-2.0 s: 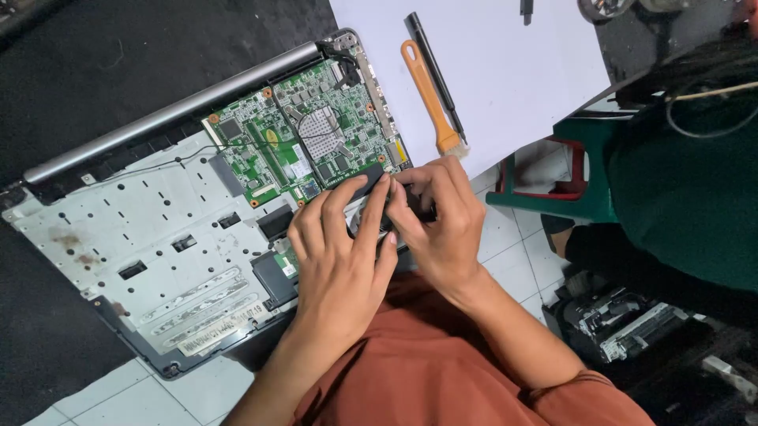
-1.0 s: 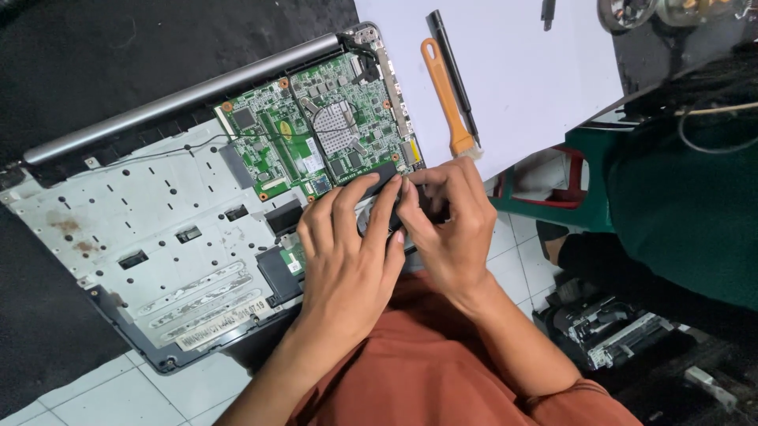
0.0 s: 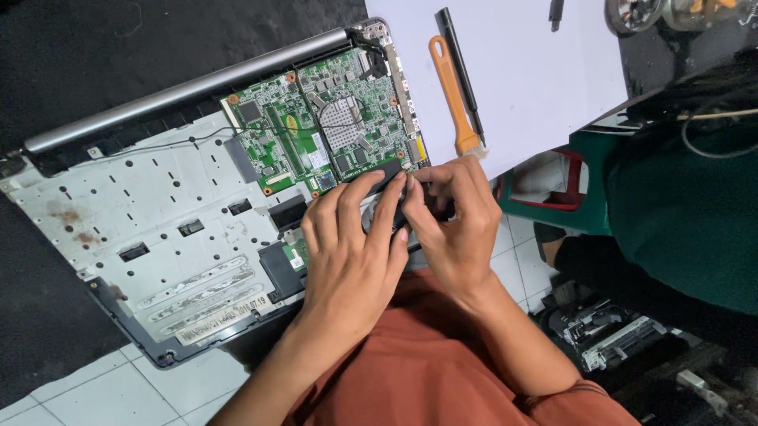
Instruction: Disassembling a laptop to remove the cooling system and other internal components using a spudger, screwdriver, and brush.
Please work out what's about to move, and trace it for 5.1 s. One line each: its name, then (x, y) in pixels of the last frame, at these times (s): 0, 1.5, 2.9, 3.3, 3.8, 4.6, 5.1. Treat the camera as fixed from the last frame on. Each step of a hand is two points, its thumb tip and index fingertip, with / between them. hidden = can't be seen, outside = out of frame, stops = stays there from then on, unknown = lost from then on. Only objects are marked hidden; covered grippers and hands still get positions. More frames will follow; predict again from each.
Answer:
left hand: (396, 228)/(401, 179) (396, 229)/(401, 181) (397, 229)/(404, 178) (398, 225)/(405, 179) (403, 224)/(408, 175) (409, 232)/(406, 181) (413, 233)/(406, 186)
right hand: (411, 174)/(414, 176) (412, 172)/(415, 175) (427, 176)/(421, 170) (428, 182)/(416, 168) (430, 193)/(423, 171) (475, 205)/(466, 194) (484, 209)/(476, 200)

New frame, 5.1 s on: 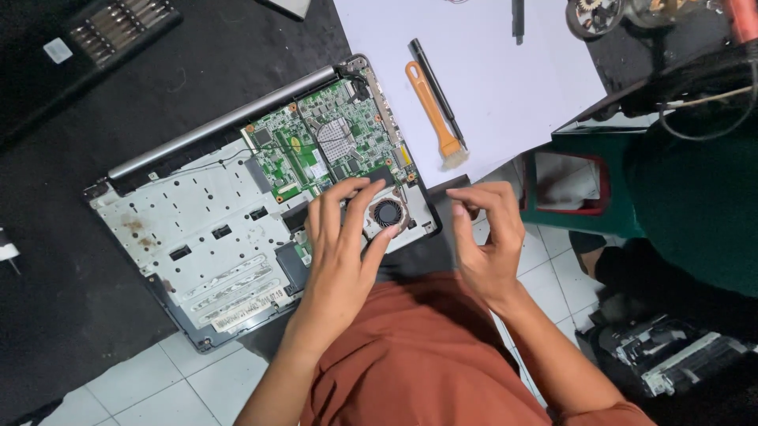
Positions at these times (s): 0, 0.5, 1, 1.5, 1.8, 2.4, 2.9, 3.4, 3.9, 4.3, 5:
black precision screwdriver: (437, 92) (437, 92) (435, 83) (436, 81) (494, 70) (521, 284) (488, 320) (486, 308) (460, 320) (473, 284) (476, 225)
left hand: (395, 228)/(385, 187) (383, 235)/(387, 201) outside outside outside/(309, 2) (354, 278)/(373, 268) (354, 293)/(368, 290) (359, 287)/(373, 285) (353, 276)/(371, 274) (367, 260)/(383, 256) (340, 238)/(341, 208)
right hand: (459, 203)/(451, 196) (454, 117)/(462, 98) (441, 95)/(456, 92) (447, 102)/(460, 95) (510, 84)/(496, 83) (486, 299)/(640, 279) (430, 333)/(424, 304) (429, 324)/(427, 294) (414, 346)/(407, 292) (437, 296)/(460, 283) (444, 228)/(514, 231)

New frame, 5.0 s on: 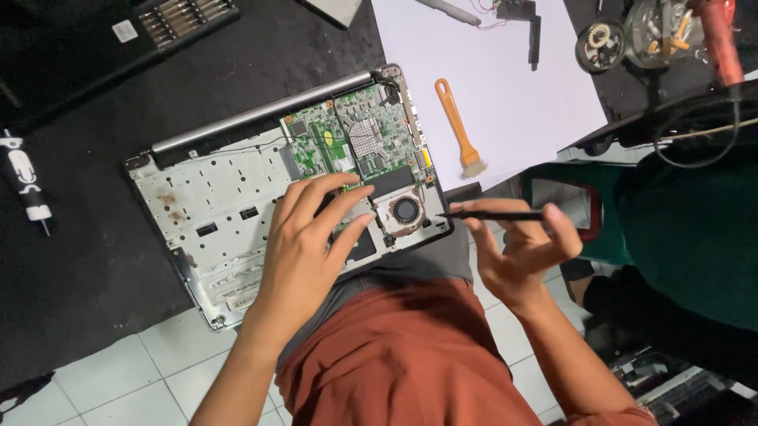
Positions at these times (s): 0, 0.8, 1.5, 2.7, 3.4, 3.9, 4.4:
black precision screwdriver: (494, 215) (490, 186) (533, 213) (522, 240) (468, 222) (460, 223) (457, 235)
left hand: (367, 219)/(371, 192) (389, 210)/(391, 194) (430, 232)/(434, 224) (420, 236)/(419, 219) (393, 222)/(393, 190) stops
right hand: (464, 216)/(536, 212) (467, 192)/(550, 173) (508, 216)/(623, 181) (479, 240)/(604, 241) (457, 229)/(501, 224) (446, 250)/(491, 221) (441, 249)/(489, 242)

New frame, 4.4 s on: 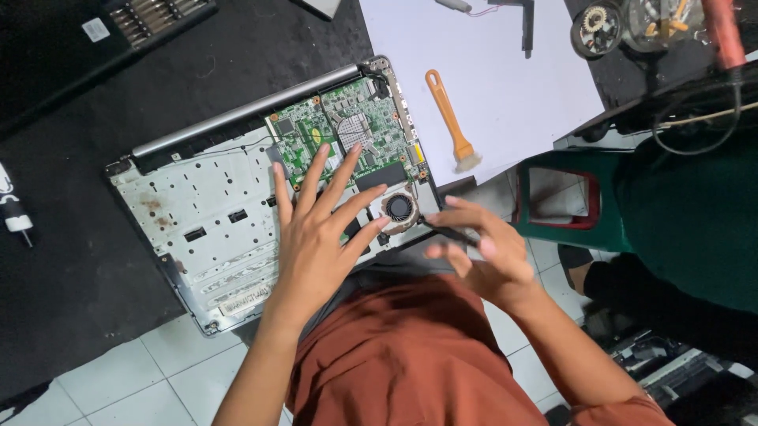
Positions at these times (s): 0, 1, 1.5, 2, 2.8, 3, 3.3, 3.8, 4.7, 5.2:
black precision screwdriver: (454, 234) (451, 235) (450, 233) (455, 230) (453, 234) (458, 250) (464, 256) (451, 212) (477, 200) (465, 293)
opened laptop with exposed motherboard: (276, 194) (276, 194) (276, 194) (276, 194) (276, 194) (276, 194) (295, 213) (276, 184) stops
left hand: (387, 220)/(387, 188) (388, 221)/(387, 188) (386, 220)/(387, 188) (387, 220)/(388, 187) (387, 224)/(389, 191) (397, 278)/(383, 194) (378, 289)/(389, 238) (368, 259)/(372, 201) (366, 249)/(361, 190) (340, 178)/(349, 142)
right hand: (438, 248)/(486, 242) (432, 233)/(482, 246) (431, 234)/(480, 242) (444, 230)/(490, 239) (440, 235)/(485, 247) (443, 255)/(487, 266) (453, 254)/(502, 273) (444, 216)/(482, 214) (451, 209)/(522, 201) (463, 311)/(468, 233)

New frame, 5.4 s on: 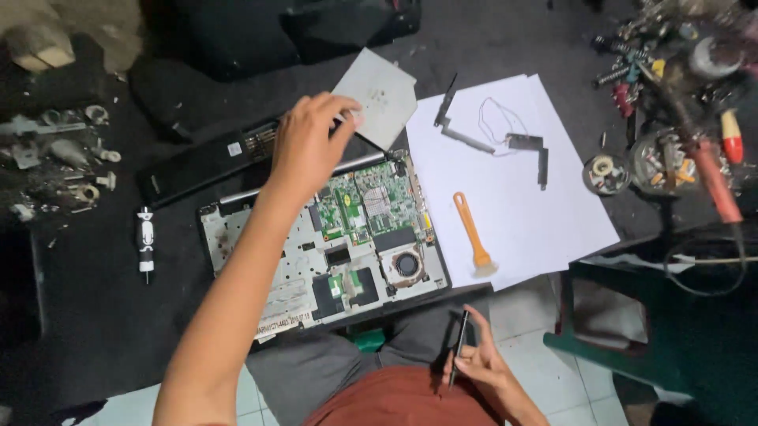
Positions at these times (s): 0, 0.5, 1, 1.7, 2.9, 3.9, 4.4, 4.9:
black precision screwdriver: (458, 349) (453, 340) (524, 340) (459, 420) (449, 280) (389, 291) stops
left hand: (357, 120)/(358, 110) (372, 104)/(363, 102) (395, 281)/(411, 287) (356, 349)/(372, 357) (340, 265)/(350, 244) (380, 272)/(385, 250) stops
right hand: (455, 361)/(465, 306) (453, 344)/(464, 298) (497, 344)/(497, 371) (411, 407)/(406, 368) (429, 288)/(468, 266) (391, 300)/(396, 284) (382, 299)/(396, 274) (386, 298)/(390, 280)

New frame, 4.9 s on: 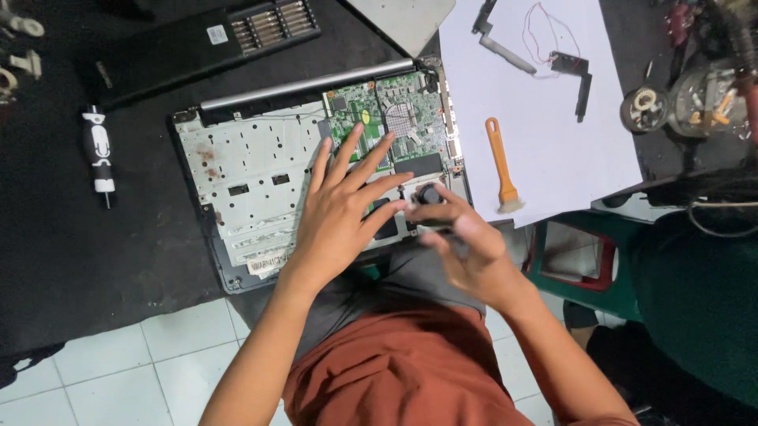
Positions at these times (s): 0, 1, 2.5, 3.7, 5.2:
black precision screwdriver: (434, 221) (442, 227) (466, 254) (566, 147) (541, 175)
pair of black laptop speakers joined by wire: (541, 64) (541, 64) (541, 64) (584, 98) (377, 272)
left hand: (408, 204)/(412, 180) (408, 203)/(415, 172) (456, 149)/(462, 134) (528, 145)/(553, 116) (262, 301)/(259, 283)
right hand: (421, 232)/(456, 209) (439, 227)/(467, 234) (456, 255)/(457, 243) (546, 164)/(559, 145) (456, 289)/(435, 261)

